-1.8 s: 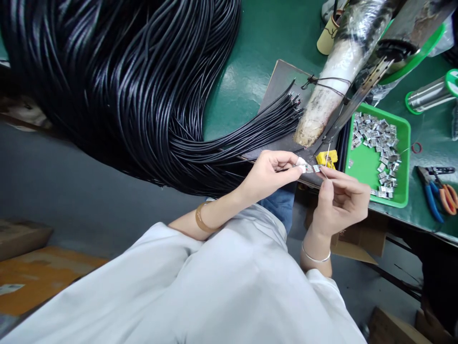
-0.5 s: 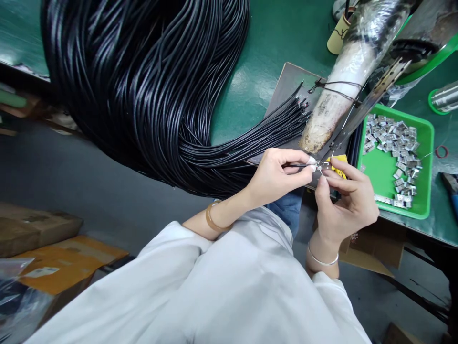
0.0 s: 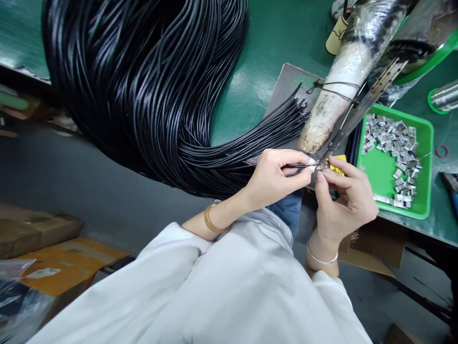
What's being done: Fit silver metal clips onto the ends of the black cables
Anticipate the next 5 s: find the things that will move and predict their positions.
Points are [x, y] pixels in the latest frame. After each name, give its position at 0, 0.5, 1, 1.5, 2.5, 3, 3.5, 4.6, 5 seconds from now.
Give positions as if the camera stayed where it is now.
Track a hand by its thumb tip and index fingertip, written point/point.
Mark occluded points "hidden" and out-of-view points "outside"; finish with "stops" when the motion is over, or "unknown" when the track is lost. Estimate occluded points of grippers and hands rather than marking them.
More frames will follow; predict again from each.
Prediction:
black cable: [295, 166] [294, 167] [294, 173] [293, 188] [293, 168] [291, 169] [281, 185] hidden hidden
silver metal clip: [323, 164] [322, 166] [322, 176] [318, 191] [323, 167] [320, 168] hidden hidden hidden
silver metal clip: hidden hidden hidden hidden hidden hidden hidden [359, 176] [325, 179]
thin solder wire: [319, 170] [334, 156] [331, 159] [337, 164] [321, 170] [320, 175] hidden hidden [336, 171]
left hand: [313, 171]/[317, 171] [310, 172]/[315, 173] [316, 182]/[311, 181] [317, 201]/[314, 200] [315, 166]/[313, 172] [312, 170]/[310, 176] [301, 186]/[304, 184] [315, 178]/[305, 177] [320, 184]/[310, 183]
right hand: [318, 176]/[322, 176] [317, 175]/[322, 173] [320, 184]/[327, 183] [319, 185]/[325, 185] [318, 175]/[323, 173] [317, 180]/[320, 179] unknown

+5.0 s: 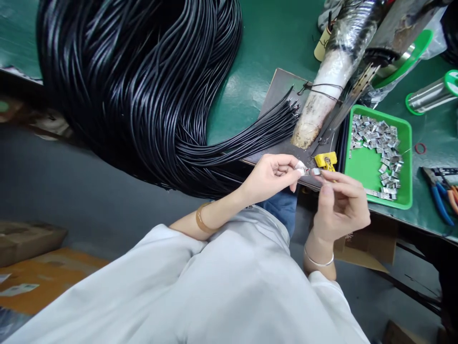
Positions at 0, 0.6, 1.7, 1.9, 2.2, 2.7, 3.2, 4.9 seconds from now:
black cable: [285, 171] [288, 175] [283, 169] [283, 166] [285, 164] [287, 159] [289, 161] [286, 168]
silver metal clip: [316, 172] [309, 168] [314, 167] [311, 167] [314, 165] [316, 157] [315, 160] [311, 168]
thin solder wire: [326, 164] [321, 156] [326, 159] [328, 155] [329, 155] [312, 164] [312, 164] [329, 168]
left hand: [312, 177]/[303, 177] [306, 179]/[305, 181] [310, 178]/[305, 178] [307, 168]/[305, 173] [306, 168]/[307, 173] [307, 160]/[308, 164] [307, 163]/[307, 168] [311, 172]/[303, 175]
right hand: [318, 184]/[321, 183] [313, 181]/[310, 176] [317, 182]/[322, 180] [314, 179]/[318, 181] [312, 178]/[317, 177] [312, 173]/[314, 171] [311, 171]/[314, 169] [350, 180]/[364, 174]

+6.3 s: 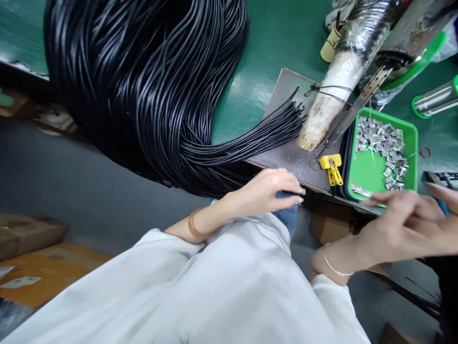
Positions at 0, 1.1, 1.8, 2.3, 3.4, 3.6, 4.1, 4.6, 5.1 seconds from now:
black cable: hidden [289, 189] [291, 177] [289, 178] [289, 173] [287, 171] [293, 166] stops
thin solder wire: hidden hidden [326, 156] [327, 156] [331, 159] [331, 159] [335, 162] [335, 153] [334, 151]
left hand: [300, 199]/[303, 199] [307, 198]/[306, 202] [312, 181]/[311, 180] [314, 183]/[304, 190] [309, 177]/[304, 180] [312, 176]/[307, 176] [311, 169]/[311, 172] stops
right hand: [412, 196]/[418, 187] [373, 168]/[379, 168] [317, 177]/[316, 176] [315, 178]/[315, 178] [321, 186]/[323, 183] [327, 181]/[333, 178] [312, 181]/[317, 183] [314, 177]/[318, 177] [314, 175]/[317, 175]

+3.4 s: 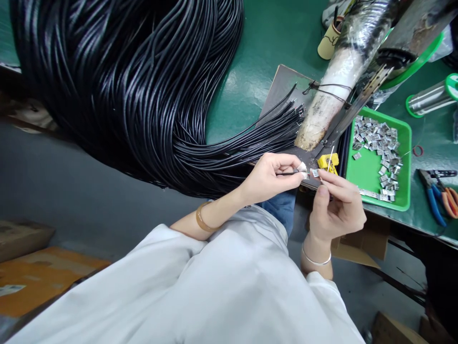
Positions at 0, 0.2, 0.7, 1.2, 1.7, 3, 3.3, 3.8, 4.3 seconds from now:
black cable: [287, 173] [285, 171] [291, 165] [290, 164] [292, 163] [292, 168] [291, 172] [288, 178] [289, 170]
silver metal clip: [314, 173] [318, 171] [312, 166] [319, 162] [318, 162] [316, 169] [317, 172] [317, 172] [315, 167]
thin solder wire: [330, 159] [330, 158] [333, 161] [333, 153] [332, 151] [352, 175] [336, 173] [329, 160] [335, 152]
left hand: [308, 177]/[302, 180] [311, 176]/[306, 176] [310, 168]/[310, 172] [310, 165]/[310, 168] [311, 166]/[311, 169] [306, 173]/[307, 173] [306, 176]/[310, 176] [304, 175]/[307, 178] [304, 169]/[304, 172]
right hand: [320, 186]/[322, 184] [325, 181]/[331, 178] [310, 181]/[315, 183] [312, 177]/[316, 177] [312, 175]/[315, 175] [401, 188]/[398, 191] [353, 175]/[358, 181] [320, 178]/[323, 176] [313, 177]/[319, 173]

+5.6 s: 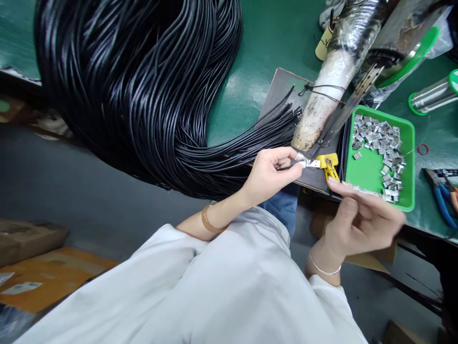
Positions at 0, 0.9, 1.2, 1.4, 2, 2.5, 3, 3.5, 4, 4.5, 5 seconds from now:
black cable: [286, 166] [276, 181] hidden hidden hidden hidden hidden hidden hidden hidden hidden
black cable: hidden hidden [268, 137] [253, 105] [286, 177] [287, 172] [290, 178] [287, 179] [283, 171] [286, 169] [288, 169]
silver metal clip: hidden hidden hidden hidden hidden [345, 187] [310, 172] [309, 170] [318, 171] [315, 167] [314, 167]
thin solder wire: [331, 169] hidden hidden hidden hidden [337, 178] [321, 158] [325, 158] [329, 157] [322, 154] [322, 155]
left hand: [306, 164]/[302, 168] [291, 181]/[291, 179] [272, 136]/[274, 136] [256, 117]/[253, 116] [306, 188]/[309, 183] [309, 180]/[305, 176] [308, 181]/[308, 182] [313, 183]/[305, 187] [308, 173]/[307, 177] [308, 169]/[306, 173] [308, 169]/[305, 174]

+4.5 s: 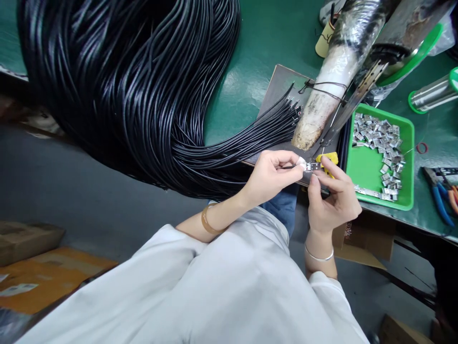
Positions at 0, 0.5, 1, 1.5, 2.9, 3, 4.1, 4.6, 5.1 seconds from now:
black cable: [286, 168] [287, 168] [286, 172] [284, 170] [287, 167] [287, 168] [290, 165] [291, 166] [297, 180]
silver metal clip: [315, 166] [314, 166] [318, 171] [316, 171] [313, 165] [313, 165] [318, 163] [318, 163] [317, 179]
thin solder wire: [322, 153] [322, 154] [325, 154] [325, 155] [330, 150] [327, 153] [315, 168] [328, 151] [332, 161]
left hand: [308, 169]/[306, 173] [308, 169]/[305, 173] [306, 177]/[302, 177] [307, 176]/[299, 175] [308, 169]/[307, 169] [308, 169]/[308, 170] [310, 166]/[305, 170] [309, 167]/[307, 171] [304, 183]/[311, 182]
right hand: [309, 178]/[314, 177] [318, 173]/[322, 172] [320, 174]/[326, 177] [318, 175]/[323, 177] [312, 176]/[317, 173] [312, 176]/[317, 172] [314, 175]/[317, 175] [313, 174]/[316, 171] [326, 172]/[329, 175]

